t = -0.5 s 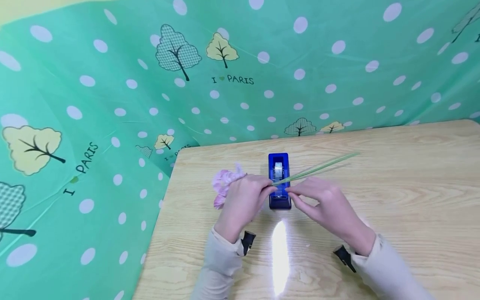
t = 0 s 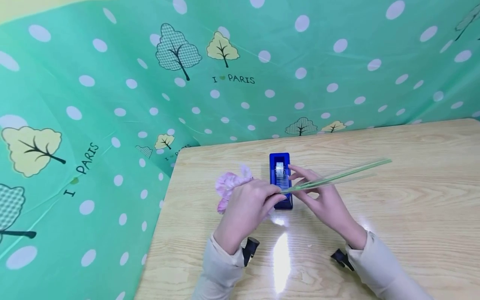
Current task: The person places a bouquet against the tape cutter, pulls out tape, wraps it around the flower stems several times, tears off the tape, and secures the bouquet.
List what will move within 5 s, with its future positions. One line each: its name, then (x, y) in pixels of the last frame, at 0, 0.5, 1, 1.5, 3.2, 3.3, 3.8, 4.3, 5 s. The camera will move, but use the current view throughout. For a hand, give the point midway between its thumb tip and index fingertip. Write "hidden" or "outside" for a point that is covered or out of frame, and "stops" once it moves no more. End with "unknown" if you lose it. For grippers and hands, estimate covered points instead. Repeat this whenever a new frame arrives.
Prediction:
pink flower bouquet with green stems: (293, 190) (298, 195) (293, 195) (285, 187) (286, 184) (286, 184) (278, 178) (284, 188) (288, 193)
left hand: (281, 198) (285, 204) (280, 203) (276, 194) (274, 186) (273, 185) (267, 184) (276, 192) (282, 196)
right hand: (289, 182) (289, 189) (286, 194) (283, 194) (282, 195) (283, 195) (283, 198) (283, 195) (286, 197)

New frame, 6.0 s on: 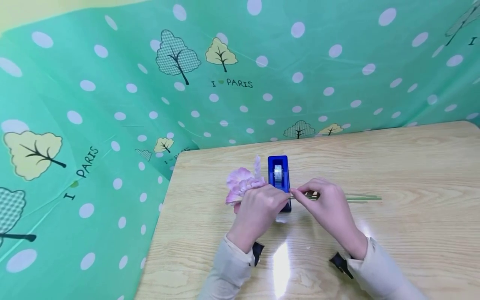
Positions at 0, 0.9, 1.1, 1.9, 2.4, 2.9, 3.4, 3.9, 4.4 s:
pink flower bouquet with green stems: (293, 195) (294, 200) (290, 199) (291, 202) (298, 187) (299, 185) (300, 183) (311, 179) (335, 178)
left hand: (286, 199) (283, 199) (279, 198) (283, 192) (290, 196) (306, 207) (307, 206) (316, 205) (339, 203)
right hand: (292, 194) (294, 194) (294, 201) (292, 212) (298, 193) (297, 189) (298, 190) (311, 187) (334, 184)

